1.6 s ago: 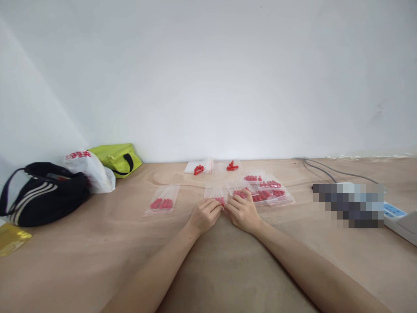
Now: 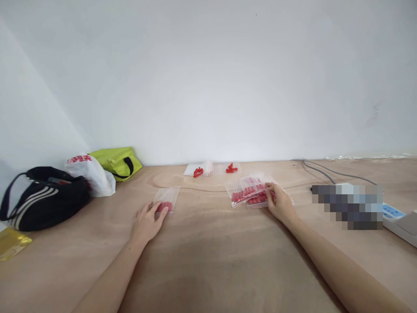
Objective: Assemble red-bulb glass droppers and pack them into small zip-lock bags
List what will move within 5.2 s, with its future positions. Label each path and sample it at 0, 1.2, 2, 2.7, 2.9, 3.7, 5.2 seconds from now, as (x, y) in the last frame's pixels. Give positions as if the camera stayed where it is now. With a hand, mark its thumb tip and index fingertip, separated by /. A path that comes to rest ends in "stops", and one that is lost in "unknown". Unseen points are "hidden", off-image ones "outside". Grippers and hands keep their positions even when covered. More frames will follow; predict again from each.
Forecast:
zip-lock bag of red-bulb droppers: (166, 202) (214, 195) (217, 196) stops
left hand: (164, 208)/(162, 203) (210, 208)/(215, 206) (209, 207)/(211, 210) (208, 208)/(211, 209) stops
right hand: (268, 193)/(266, 193) (231, 205)/(231, 208) (231, 204)/(230, 210) (233, 203)/(231, 207) (233, 203)/(231, 207) (213, 206)/(213, 209) (231, 205)/(235, 209)

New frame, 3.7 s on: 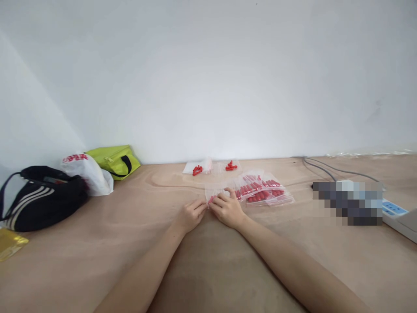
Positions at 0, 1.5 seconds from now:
right hand: (212, 204)/(212, 207) (231, 204)/(235, 208)

